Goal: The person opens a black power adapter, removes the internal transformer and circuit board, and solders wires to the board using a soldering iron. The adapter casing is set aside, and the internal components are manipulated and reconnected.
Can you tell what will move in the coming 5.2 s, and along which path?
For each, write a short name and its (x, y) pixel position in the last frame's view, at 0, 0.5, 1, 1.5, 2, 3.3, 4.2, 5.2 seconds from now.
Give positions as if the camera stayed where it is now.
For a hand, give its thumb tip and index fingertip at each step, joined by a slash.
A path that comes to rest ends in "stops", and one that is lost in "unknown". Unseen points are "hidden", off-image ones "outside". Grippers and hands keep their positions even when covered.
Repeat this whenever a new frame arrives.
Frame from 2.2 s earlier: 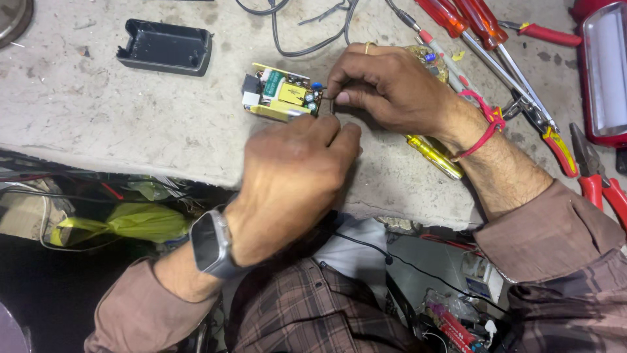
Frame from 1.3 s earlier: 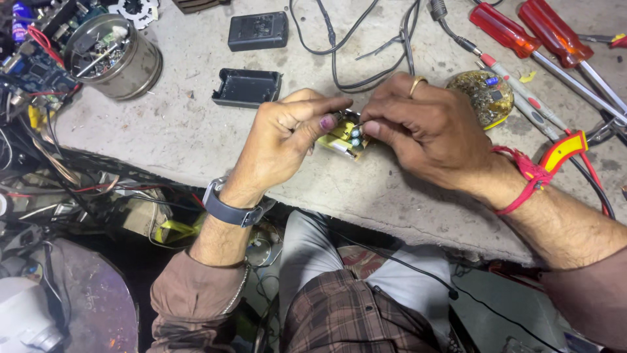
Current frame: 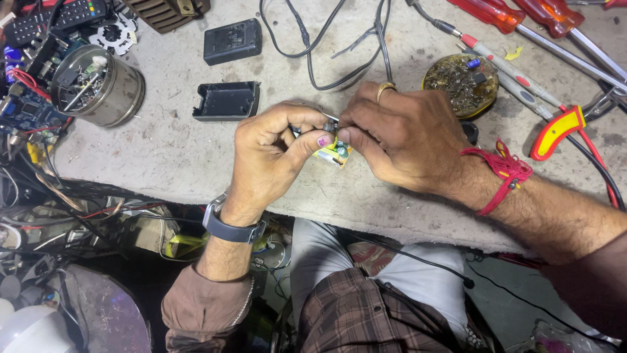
left hand: (330, 137)/(324, 119) (334, 142)/(329, 128) (325, 141)/(322, 130) (328, 140)/(323, 124) (329, 144)/(328, 126) (324, 147)/(326, 126) (319, 144)/(319, 125) (326, 148)/(321, 132)
right hand: (341, 139)/(347, 126) (344, 144)/(353, 131) (339, 146)/(339, 127) (359, 135)/(345, 117) (350, 140)/(345, 124) (346, 141)/(345, 128) (340, 139)/(342, 115) (341, 146)/(349, 137)

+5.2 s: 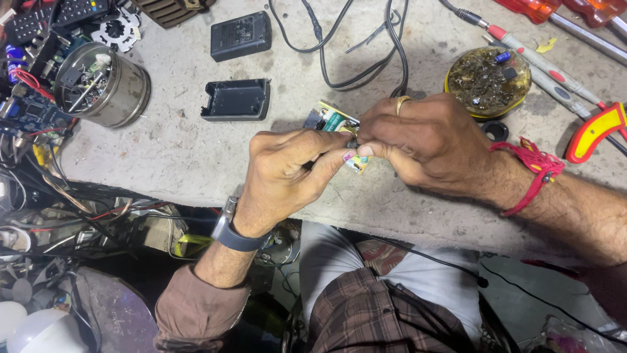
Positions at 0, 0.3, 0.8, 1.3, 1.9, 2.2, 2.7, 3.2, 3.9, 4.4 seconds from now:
adapter circuit board with yellow transformer: (339, 127) (339, 127) (337, 137) (343, 143) (327, 149) (330, 159) (335, 161) (334, 158) (332, 155) (336, 149)
black adapter cable: (399, 47) (396, 43) (381, 44) (370, 50) (346, 41) (344, 37) (348, 44) (348, 52) (341, 51) (349, 49)
left hand: (348, 153)/(342, 137) (342, 153)/(341, 135) (333, 157)/(329, 143) (333, 156)/(322, 147) (306, 143)/(295, 124) (321, 145)/(321, 108) (326, 148)/(320, 132) (340, 143)/(328, 150) (317, 139)/(304, 114) (324, 155)/(321, 115)
right hand: (363, 151)/(371, 141) (363, 144)/(365, 132) (358, 150)/(360, 136) (348, 152)/(337, 131) (357, 133)/(345, 114) (361, 126)/(359, 97) (360, 137)/(360, 107) (355, 139)/(370, 104) (350, 147)/(339, 115) (346, 134)/(345, 119)

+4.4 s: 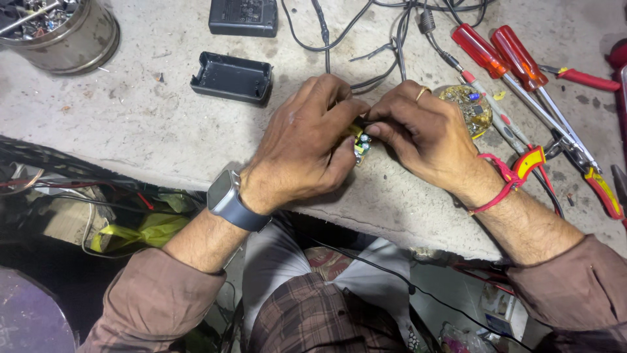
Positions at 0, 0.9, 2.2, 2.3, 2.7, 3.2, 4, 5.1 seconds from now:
adapter circuit board with yellow transformer: (359, 140) hidden (368, 136) (369, 136) (365, 134) (364, 137) (363, 138) (375, 115)
black adapter cable: (400, 51) (400, 49) (417, 40) (417, 42) (409, 43) (406, 48) (401, 48) (416, 49)
left hand: (352, 143)/(361, 104) (376, 125)/(372, 121) (377, 117)/(382, 94) (376, 118)/(382, 97) (377, 120)/(378, 101) (370, 121)/(375, 109) (360, 129)/(360, 112) (361, 115)/(354, 111)
right hand: (371, 128)/(374, 114) (394, 124)/(398, 116) (389, 108)/(394, 102) (388, 108)/(393, 104) (387, 111)/(390, 108) (379, 120)/(385, 117) (382, 126)/(379, 104) (387, 111)/(383, 103)

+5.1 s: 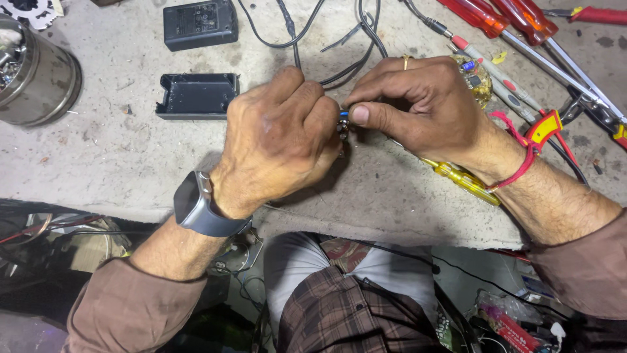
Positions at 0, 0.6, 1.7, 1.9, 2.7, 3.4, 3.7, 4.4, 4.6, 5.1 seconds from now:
adapter circuit board with yellow transformer: (342, 124) (338, 136) (300, 155) (294, 157) (292, 159) (285, 168) (276, 165) (271, 194) (287, 182) (296, 186)
black adapter cable: (375, 39) (398, 41) (357, 65) (345, 64) (344, 69) (310, 41) (277, 50) (281, 60) (272, 66) (319, 57)
left hand: (328, 125)/(316, 125) (362, 173)/(322, 98) (323, 189)/(285, 114) (319, 189)/(275, 115) (315, 186)/(262, 107) (285, 182)/(289, 142) (258, 171)/(257, 144) (280, 208)/(236, 171) (326, 200)/(252, 158) (317, 189)/(264, 167)
right hand: (356, 116)/(351, 106) (376, 130)/(361, 121) (362, 158)/(344, 155) (357, 155)/(338, 154) (351, 156)/(332, 158) (340, 142)/(322, 140) (317, 164)/(293, 147) (309, 156)/(297, 145) (303, 159)/(298, 156) (340, 173)/(311, 170)

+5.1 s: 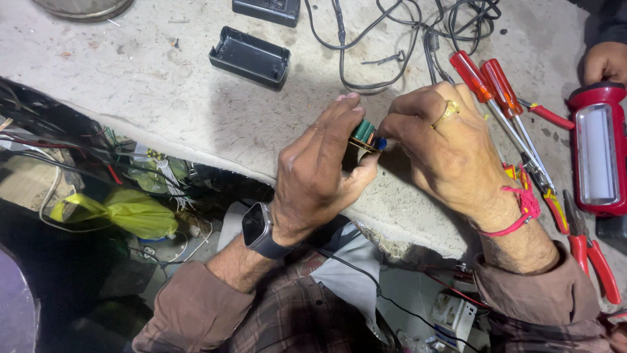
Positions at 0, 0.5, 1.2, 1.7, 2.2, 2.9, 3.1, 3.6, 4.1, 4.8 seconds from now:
adapter circuit board with yellow transformer: (364, 137) (362, 136) (370, 136) (386, 119) (382, 116) (373, 108) (375, 115) (374, 119) (376, 111) (369, 105)
black adapter cable: (427, 44) (431, 49) (434, 53) (453, 32) (442, 17) (425, 22) (422, 21) (422, 20) (428, 15) (421, 17)
left hand: (370, 150)/(357, 109) (371, 149)/(354, 110) (381, 152)/(366, 114) (391, 138)/(394, 96) (389, 139)/(395, 95) (390, 135)/(391, 83) (387, 138)/(397, 96) (383, 143)/(390, 109) (389, 135)/(397, 102) (391, 129)/(396, 99)
right hand: (395, 141)/(384, 126) (384, 157)/(381, 129) (401, 152)/(386, 128) (412, 119)/(419, 100) (404, 99)/(434, 68) (408, 92)/(411, 73) (404, 89)/(419, 66) (403, 86)/(422, 55) (409, 87)/(428, 41) (409, 89)/(426, 24)

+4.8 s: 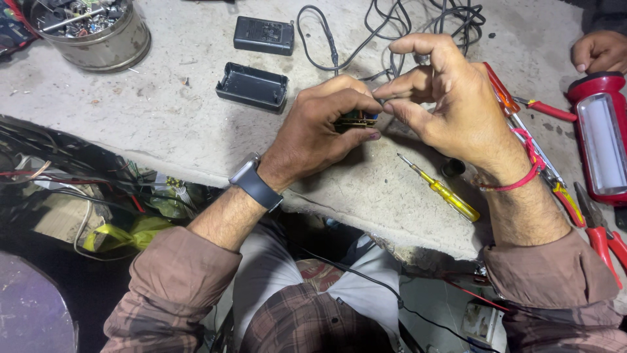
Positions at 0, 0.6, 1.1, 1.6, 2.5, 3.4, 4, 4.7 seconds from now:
adapter circuit board with yellow transformer: (358, 120) (363, 116) (371, 109) (367, 113) (359, 117) stops
black adapter cable: (394, 39) (406, 36) (413, 35) (404, 38) (378, 41) stops
soldering iron with grey-blue handle: hidden hidden (609, 333) (566, 280) (479, 171) (475, 171) stops
left hand: (380, 139)/(381, 111) (376, 124)/(378, 103) (380, 116)/(384, 94) (378, 116)/(382, 98) (360, 125)/(364, 101) (360, 127)/(368, 105) (360, 128)/(364, 104) (372, 128)/(373, 103)
right hand: (393, 102)/(399, 45) (575, 278)/(619, 290) (625, 326)/outside outside (508, 173)/(498, 193) (509, 164)/(493, 179) (502, 183)/(486, 186) (501, 182)/(489, 184)

